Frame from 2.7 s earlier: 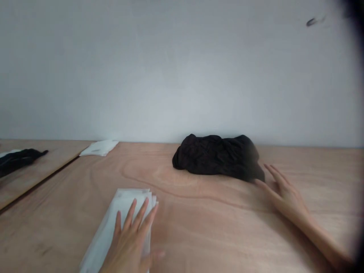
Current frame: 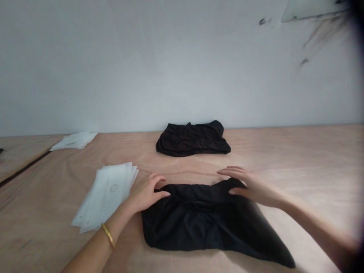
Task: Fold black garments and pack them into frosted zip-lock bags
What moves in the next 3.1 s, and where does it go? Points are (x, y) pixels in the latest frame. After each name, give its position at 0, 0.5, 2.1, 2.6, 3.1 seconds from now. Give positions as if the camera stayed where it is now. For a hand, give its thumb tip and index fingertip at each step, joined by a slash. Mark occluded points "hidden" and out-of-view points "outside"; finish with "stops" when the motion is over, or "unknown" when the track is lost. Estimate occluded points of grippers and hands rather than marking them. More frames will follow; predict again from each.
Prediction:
black garment: (208, 218) (208, 223) (219, 245) (220, 231) (220, 219)
frosted zip-lock bag: (107, 195) (107, 195) (107, 195) (107, 195) (163, 205)
left hand: (166, 193)/(166, 186) (158, 237)/(167, 226) (213, 241)/(213, 219) (136, 188)/(130, 188) (169, 218)/(173, 222)
right hand: (233, 187)/(224, 180) (271, 245)/(259, 236) (225, 227)/(219, 208) unknown

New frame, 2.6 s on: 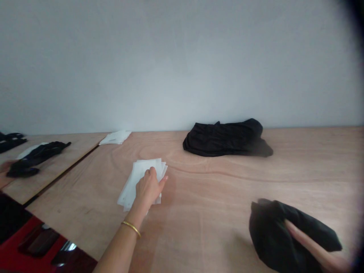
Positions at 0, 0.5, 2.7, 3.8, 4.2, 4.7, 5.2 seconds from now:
black garment: (262, 235) (262, 223) (263, 235) hidden hidden hidden hidden
black garment: (226, 139) (226, 139) (226, 139) (234, 200) (237, 215) (245, 228) (245, 224)
frosted zip-lock bag: (142, 183) (193, 199) (251, 228) (344, 166) stops
left hand: (167, 179)/(162, 179) (200, 212)/(204, 217) (216, 188)/(217, 186) (190, 197)/(196, 186) (191, 177)/(194, 176) (196, 193)/(195, 184) (184, 186)/(183, 186)

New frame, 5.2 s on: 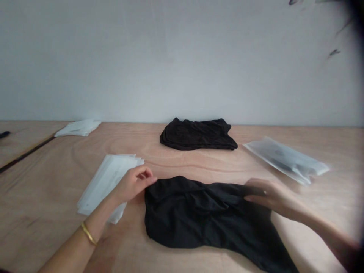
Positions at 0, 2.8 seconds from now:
black garment: (212, 216) (227, 236)
frosted zip-lock bag: (109, 186) (138, 202)
left hand: (157, 184)/(156, 184) (154, 205)/(155, 211)
right hand: (244, 195)/(245, 197) (233, 225)/(212, 216)

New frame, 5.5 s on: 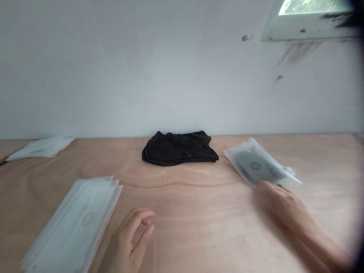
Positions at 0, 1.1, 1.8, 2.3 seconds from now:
black garment: (179, 148) (189, 229) (196, 249) (201, 248)
frosted zip-lock bag: (259, 165) (252, 159) stops
left hand: (149, 218)/(154, 215) (139, 231)/(147, 211) (143, 243)/(157, 220) (141, 254)/(148, 255)
right hand: (264, 189)/(257, 188) (231, 216)/(223, 206) (236, 234)/(228, 224) (252, 243)/(246, 242)

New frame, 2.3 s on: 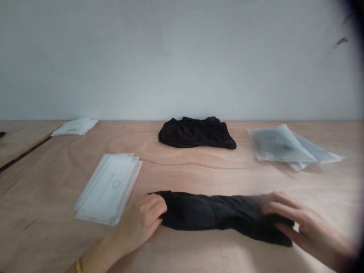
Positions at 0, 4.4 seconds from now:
black garment: (216, 212) (241, 203)
frosted zip-lock bag: (109, 188) (239, 197)
right hand: (266, 218)/(260, 217) (279, 194)/(263, 191)

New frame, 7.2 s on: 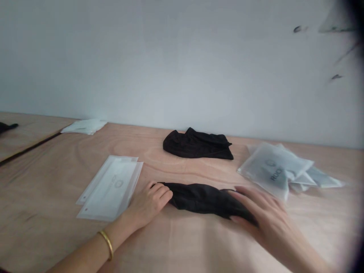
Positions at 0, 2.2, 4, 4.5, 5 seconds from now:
black garment: (205, 199) (210, 238) (238, 226) hidden hidden
black garment: (197, 145) (197, 145) (197, 145) (197, 145) (202, 196)
frosted zip-lock bag: (113, 189) (171, 224) (249, 218) (280, 157) (268, 165)
left hand: (166, 196)/(172, 195) (191, 219)/(188, 234) (188, 200)/(192, 188) (170, 160)/(175, 157) (157, 198)/(165, 198)
right hand: (235, 215)/(228, 195) (215, 228)/(198, 223) (260, 217)/(242, 207) (245, 164)/(247, 161) (249, 209)/(247, 208)

